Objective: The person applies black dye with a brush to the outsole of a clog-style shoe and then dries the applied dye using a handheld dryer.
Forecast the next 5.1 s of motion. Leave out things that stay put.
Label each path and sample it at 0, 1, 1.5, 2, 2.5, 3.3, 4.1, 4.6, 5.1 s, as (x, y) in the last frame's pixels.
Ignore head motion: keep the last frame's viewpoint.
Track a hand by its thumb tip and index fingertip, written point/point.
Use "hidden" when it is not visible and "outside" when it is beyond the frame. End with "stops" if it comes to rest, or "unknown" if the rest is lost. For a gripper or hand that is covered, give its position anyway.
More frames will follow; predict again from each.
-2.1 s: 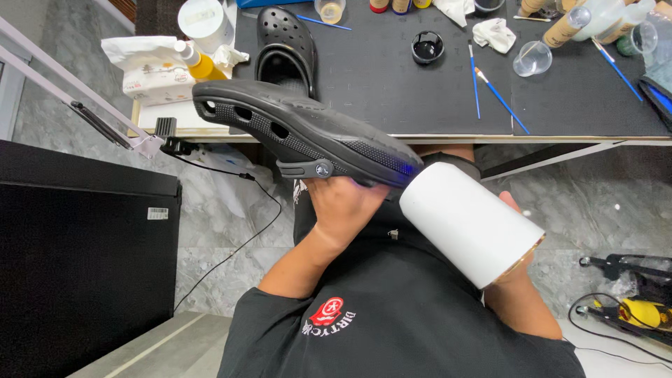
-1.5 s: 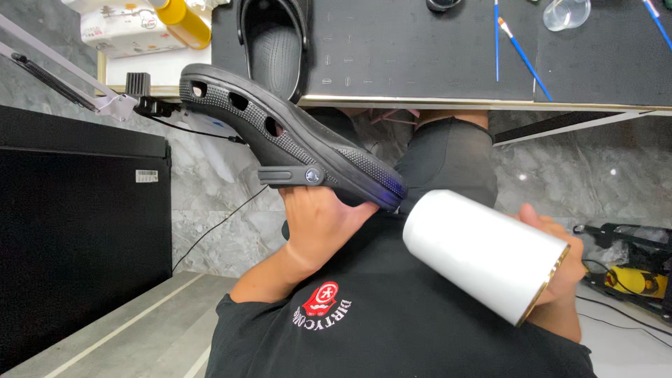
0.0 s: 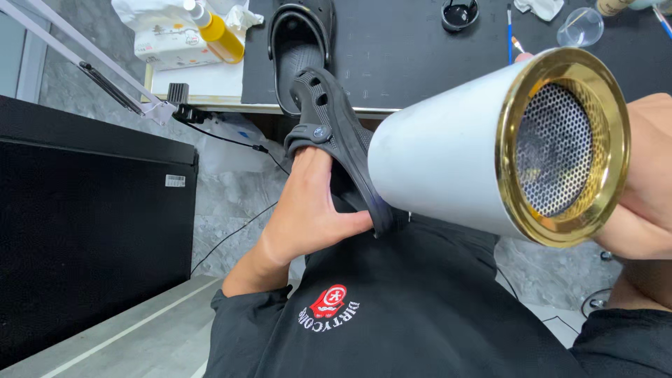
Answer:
black clog: (341, 142) (336, 132) (333, 122) (331, 120) (330, 121) (320, 121) (315, 121) stops
white hair dryer with gold rim: (494, 152) (473, 252) (479, 248) (490, 244) (493, 244) (494, 233) (495, 247) (480, 259) (479, 257)
left hand: (376, 214)/(354, 140) (374, 204)/(339, 129) (375, 198)/(334, 128) (378, 194)/(331, 130) (380, 197)/(330, 138) (386, 184)/(328, 130) (387, 184)/(324, 130) (391, 179)/(327, 131) (391, 183)/(326, 137)
right hand: (536, 196)/(513, 127) (528, 240)/(536, 182) (521, 243)/(537, 178) (523, 245)/(543, 180) (521, 247)/(546, 179) (539, 221)/(524, 192) (545, 225)/(510, 212) (497, 246)/(511, 224) (477, 257)/(529, 221)

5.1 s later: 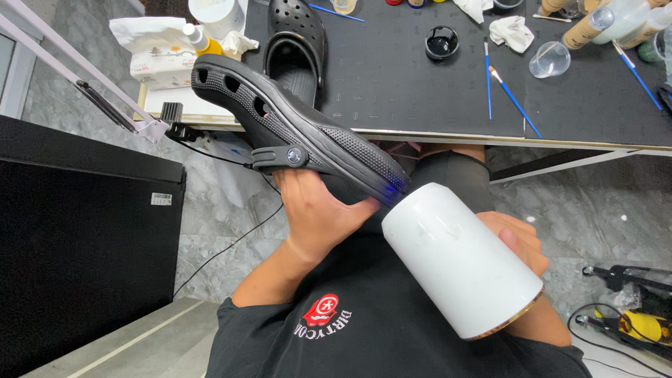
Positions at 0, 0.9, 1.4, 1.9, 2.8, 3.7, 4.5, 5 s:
black clog: (302, 131) (301, 131) (301, 132) (298, 134) (348, 170) (369, 175) (366, 171) (365, 172)
white hair dryer with gold rim: (461, 259) (459, 260) (460, 256) (473, 257) (497, 292) (454, 254) (465, 206) (450, 205)
left hand: (379, 193)/(317, 150) (381, 191)/(316, 147) (379, 193)/(318, 148) (379, 195)/(323, 151) (385, 222)/(354, 161) (324, 177)/(365, 166) (307, 174)/(374, 161) (314, 182)/(363, 162)
right hand: (460, 261)/(503, 223) (470, 254)/(496, 222) (473, 256)/(492, 215) (515, 224)/(492, 201) (509, 282)/(493, 250) (490, 242)/(476, 222) (474, 222)/(486, 197) (467, 223)/(475, 200)

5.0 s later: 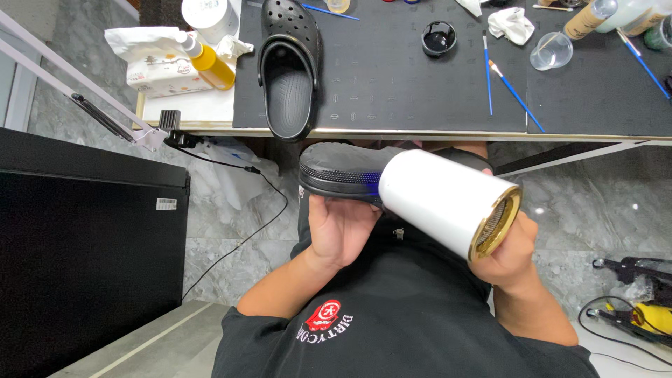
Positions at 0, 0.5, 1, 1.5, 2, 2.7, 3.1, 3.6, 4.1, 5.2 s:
white hair dryer with gold rim: (449, 202) (453, 210) (457, 205) (470, 192) (457, 202) (477, 194) (467, 194) (448, 201) (441, 210) (448, 214)
left hand: (311, 183)/(361, 161) (309, 185)/(356, 162) (312, 189)/(357, 162) (312, 191)/(358, 164) (313, 188)/(359, 163) (310, 183)/(357, 159) (305, 179)/(361, 159) (320, 183)/(362, 169) (335, 193)/(365, 174) (353, 200)/(355, 171)
right hand: (467, 219)/(475, 196) (473, 223)/(485, 196) (470, 221)/(479, 201) (475, 217)/(483, 196) (462, 225)/(480, 199) (474, 220)/(480, 207) (470, 218)/(464, 218) (455, 223)/(461, 214) (455, 223)/(466, 193) (459, 229)/(476, 199)

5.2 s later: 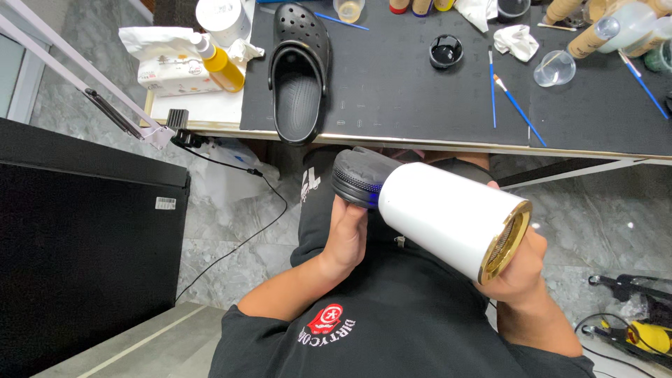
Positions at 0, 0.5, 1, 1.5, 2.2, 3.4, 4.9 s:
white hair dryer with gold rim: (454, 219) (459, 224) (457, 225) (455, 230) (444, 241) (465, 241) (507, 194)
left hand: (360, 202)/(361, 174) (357, 200)/(359, 171) (354, 195)/(368, 173) (359, 191)/(377, 174) (345, 190)/(368, 176) (355, 199)/(377, 178) (348, 183)/(374, 169)
right hand: (463, 234)/(482, 205) (468, 238)/(487, 207) (464, 240)/(483, 209) (453, 257)/(495, 206) (450, 258)/(477, 214) (477, 265)/(502, 209) (523, 247)/(504, 215)

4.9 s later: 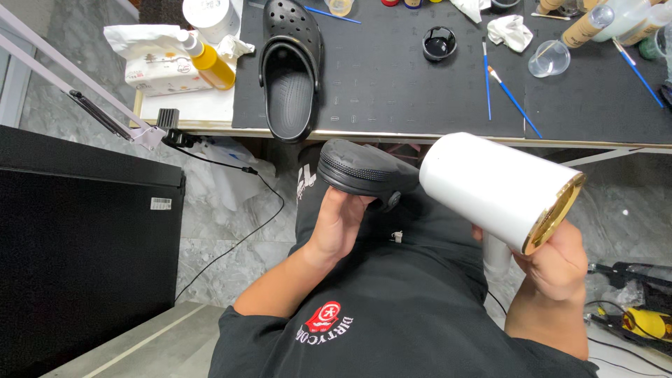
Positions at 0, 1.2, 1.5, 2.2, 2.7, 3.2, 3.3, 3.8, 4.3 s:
black clog: (371, 170) (358, 166) (358, 165) (366, 169) (364, 168) (362, 169) (363, 169) (360, 172) (367, 178)
white hair dryer with gold rim: (500, 189) (484, 174) (462, 195) (481, 182) (477, 178) (474, 196) (477, 183) (453, 209) (477, 230)
left hand: (340, 183)/(366, 168) (294, 176)/(357, 155) (301, 177)/(353, 156) (306, 180)/(358, 154) (298, 175)/(364, 155) (297, 174)/(364, 155) (297, 176)/(358, 155) (327, 193)/(360, 170) (361, 208)/(358, 169)
right hand: (517, 242)/(498, 210) (520, 234)/(492, 197) (501, 240)/(477, 214) (512, 231)/(484, 205) (497, 236)/(486, 197) (488, 242)/(483, 217) (485, 242)/(483, 217) (457, 256)/(471, 225) (483, 252)/(500, 223)

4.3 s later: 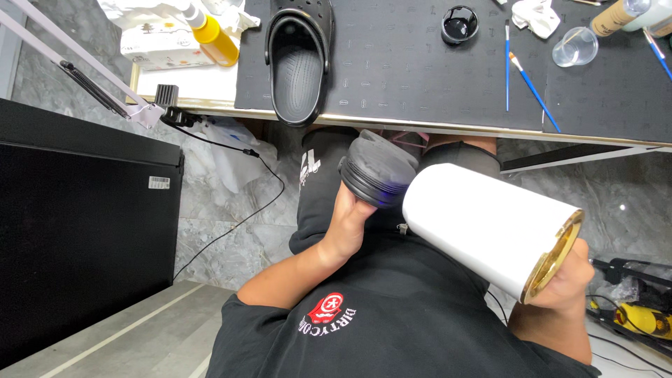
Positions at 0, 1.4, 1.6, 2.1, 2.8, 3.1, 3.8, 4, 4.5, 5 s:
black clog: (380, 168) (393, 198) (391, 175) (384, 121) (370, 85) (372, 80) (373, 80) (375, 83) stops
white hair dryer with gold rim: (491, 230) (584, 239) (581, 258) (527, 271) (506, 222) (488, 241) (485, 246) (484, 250) (484, 260) (491, 260)
left hand: (373, 199)/(371, 157) (413, 274)/(391, 200) (410, 265)/(389, 185) (417, 221)/(388, 149) (417, 191)/(388, 133) (416, 193)/(389, 124) (415, 193)/(387, 122) (415, 196)/(391, 121) stops
right hand: (496, 254)/(518, 225) (576, 269)/(588, 254) (571, 278)/(587, 267) (551, 283)/(573, 278) (503, 255)/(538, 234) (501, 260)/(528, 236) (498, 241)/(522, 221) (503, 239)/(525, 220) (501, 250)/(523, 232) (510, 246)/(527, 230)

